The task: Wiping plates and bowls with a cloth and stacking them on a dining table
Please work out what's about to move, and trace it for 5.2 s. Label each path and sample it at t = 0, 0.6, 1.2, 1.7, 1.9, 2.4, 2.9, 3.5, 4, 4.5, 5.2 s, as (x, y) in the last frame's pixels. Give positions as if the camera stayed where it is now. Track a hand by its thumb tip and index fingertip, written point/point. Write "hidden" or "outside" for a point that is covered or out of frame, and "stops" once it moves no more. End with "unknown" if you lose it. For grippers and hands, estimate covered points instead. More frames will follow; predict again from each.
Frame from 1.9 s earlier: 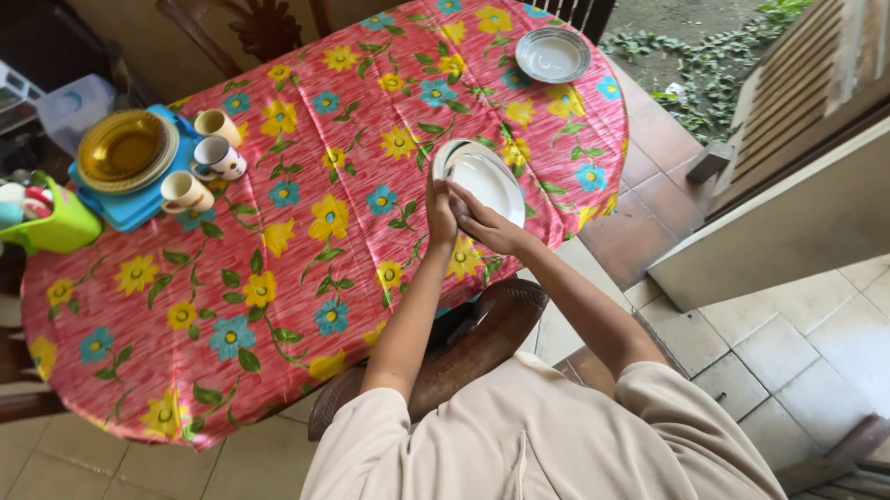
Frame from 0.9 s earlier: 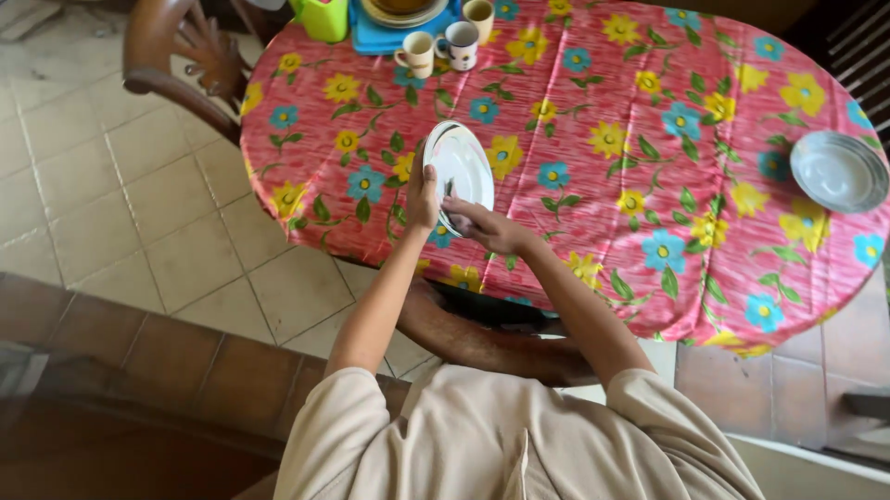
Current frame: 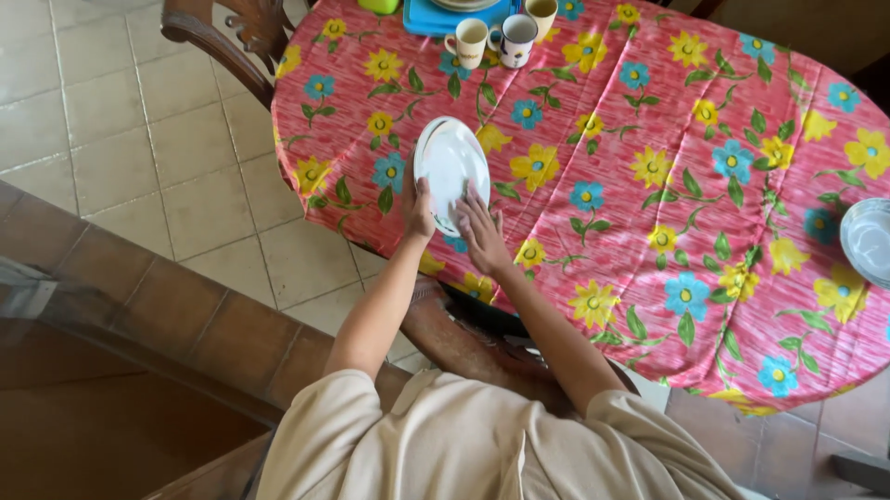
white floral plate: (452, 174) (451, 171) (458, 178) (486, 185) (502, 189) (555, 227) (563, 243) (548, 223) stops
small green and pink cloth: (470, 203) (439, 204) (430, 206) (541, 164) (557, 178) (605, 225) (607, 245) (545, 216) (413, 178) (343, 119) outside
left hand: (422, 176)/(413, 149) (428, 179)/(418, 147) (404, 170)/(399, 155) (432, 171)/(433, 161) (446, 173)/(457, 169) (524, 204)/(519, 196) (526, 236)/(520, 213) (469, 215)/(481, 204) (350, 181)/(363, 168) (288, 98)/(299, 83) outside
right hand: (465, 225)/(454, 202) (443, 206)/(432, 191) (437, 220)/(419, 201) (557, 178)/(566, 170) (570, 191)/(582, 176) (601, 234)/(610, 228) (604, 253)/(611, 243) (549, 217)/(545, 203) (411, 171)/(400, 160) (345, 115)/(328, 96) outside

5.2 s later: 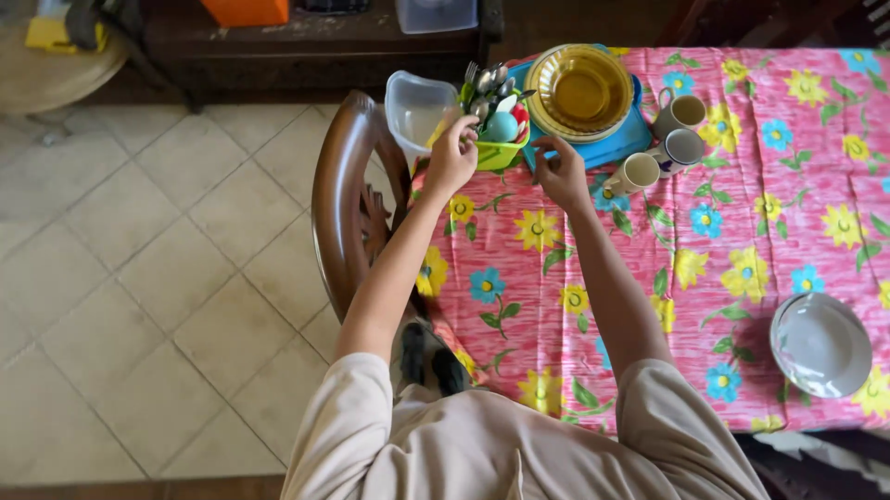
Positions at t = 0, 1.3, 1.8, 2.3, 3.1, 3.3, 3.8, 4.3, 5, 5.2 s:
small green and pink cloth: (548, 169) (556, 75) (653, 228) (758, 436) outside outside outside outside outside outside
metal spoon: hidden hidden hidden (765, 446) outside outside outside outside outside outside
left hand: (472, 146)/(482, 120) (529, 44)/(541, 35) (647, 208)/(664, 202) (818, 420)/(828, 421) outside outside outside outside outside outside
right hand: (541, 156)/(532, 145) (561, 63)/(554, 49) (671, 213)/(682, 205) (799, 415)/(815, 413) outside outside outside outside outside outside

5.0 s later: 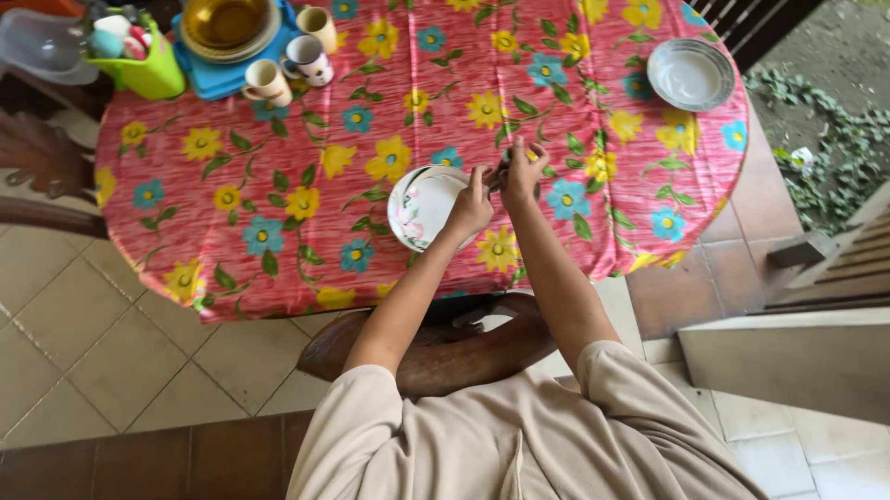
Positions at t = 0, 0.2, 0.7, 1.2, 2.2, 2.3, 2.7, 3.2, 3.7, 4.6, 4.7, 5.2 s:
small green and pink cloth: (503, 171) (470, 182) (462, 192) (472, 191) (466, 193) (459, 201) (459, 199) (439, 202) (461, 203) (457, 206) (464, 204) (448, 196)
metal fork: (496, 172) (472, 170) (454, 207) (451, 208) (448, 211) (447, 211) (443, 211) (450, 205) (448, 218) (447, 215) (447, 215) (454, 202)
left hand: (485, 193)/(492, 165) (458, 203)/(458, 173) (458, 209)/(450, 198) (450, 220)/(455, 207) (440, 228)/(453, 212) (439, 224)/(453, 208) (440, 223)/(450, 207) (441, 217)/(416, 182) (440, 232)/(452, 221) (431, 228)/(440, 218) (436, 230)/(446, 216) (442, 218)/(425, 204)
right hand: (518, 137)/(531, 145) (483, 157)/(494, 161) (473, 182)/(475, 183) (474, 175)/(478, 177) (460, 188)/(465, 183) (448, 203)/(453, 189) (453, 192)/(460, 186) (451, 191)/(459, 188) (464, 213)/(458, 190) (458, 229)/(444, 211) (470, 215)/(453, 190) (469, 197)/(464, 197)

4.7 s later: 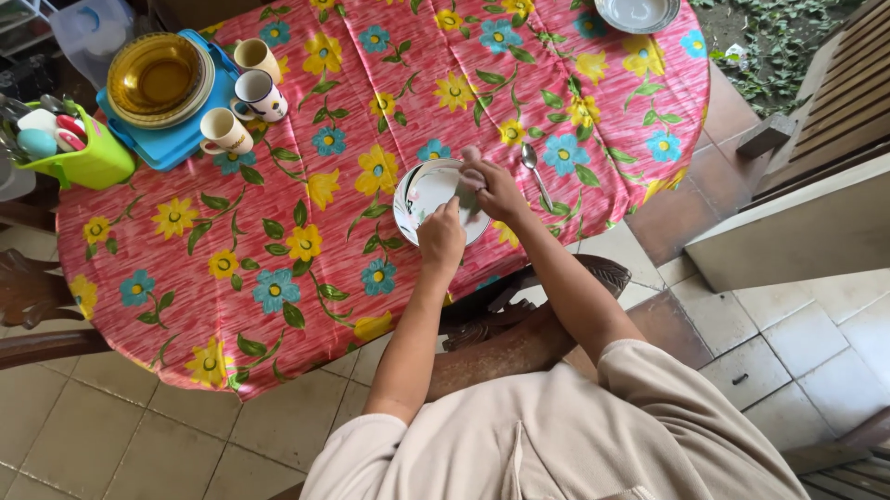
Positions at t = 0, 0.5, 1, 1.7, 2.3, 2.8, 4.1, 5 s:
small green and pink cloth: (470, 182) (449, 181) (452, 183) (463, 183) (442, 172) (485, 173) (499, 159) (473, 179)
left hand: (452, 217)/(457, 200) (456, 202)/(434, 194) (461, 209)/(441, 202) (443, 216)/(451, 207) (438, 220)/(446, 207) (457, 218)/(470, 208) (451, 213)/(464, 207) (451, 214)/(464, 204)
right hand: (480, 191)/(456, 172) (470, 175)/(464, 177) (469, 176)/(471, 177) (461, 205)/(450, 173) (457, 205)/(444, 189) (487, 174)/(480, 149) (499, 148)/(495, 157) (467, 172)/(466, 174)

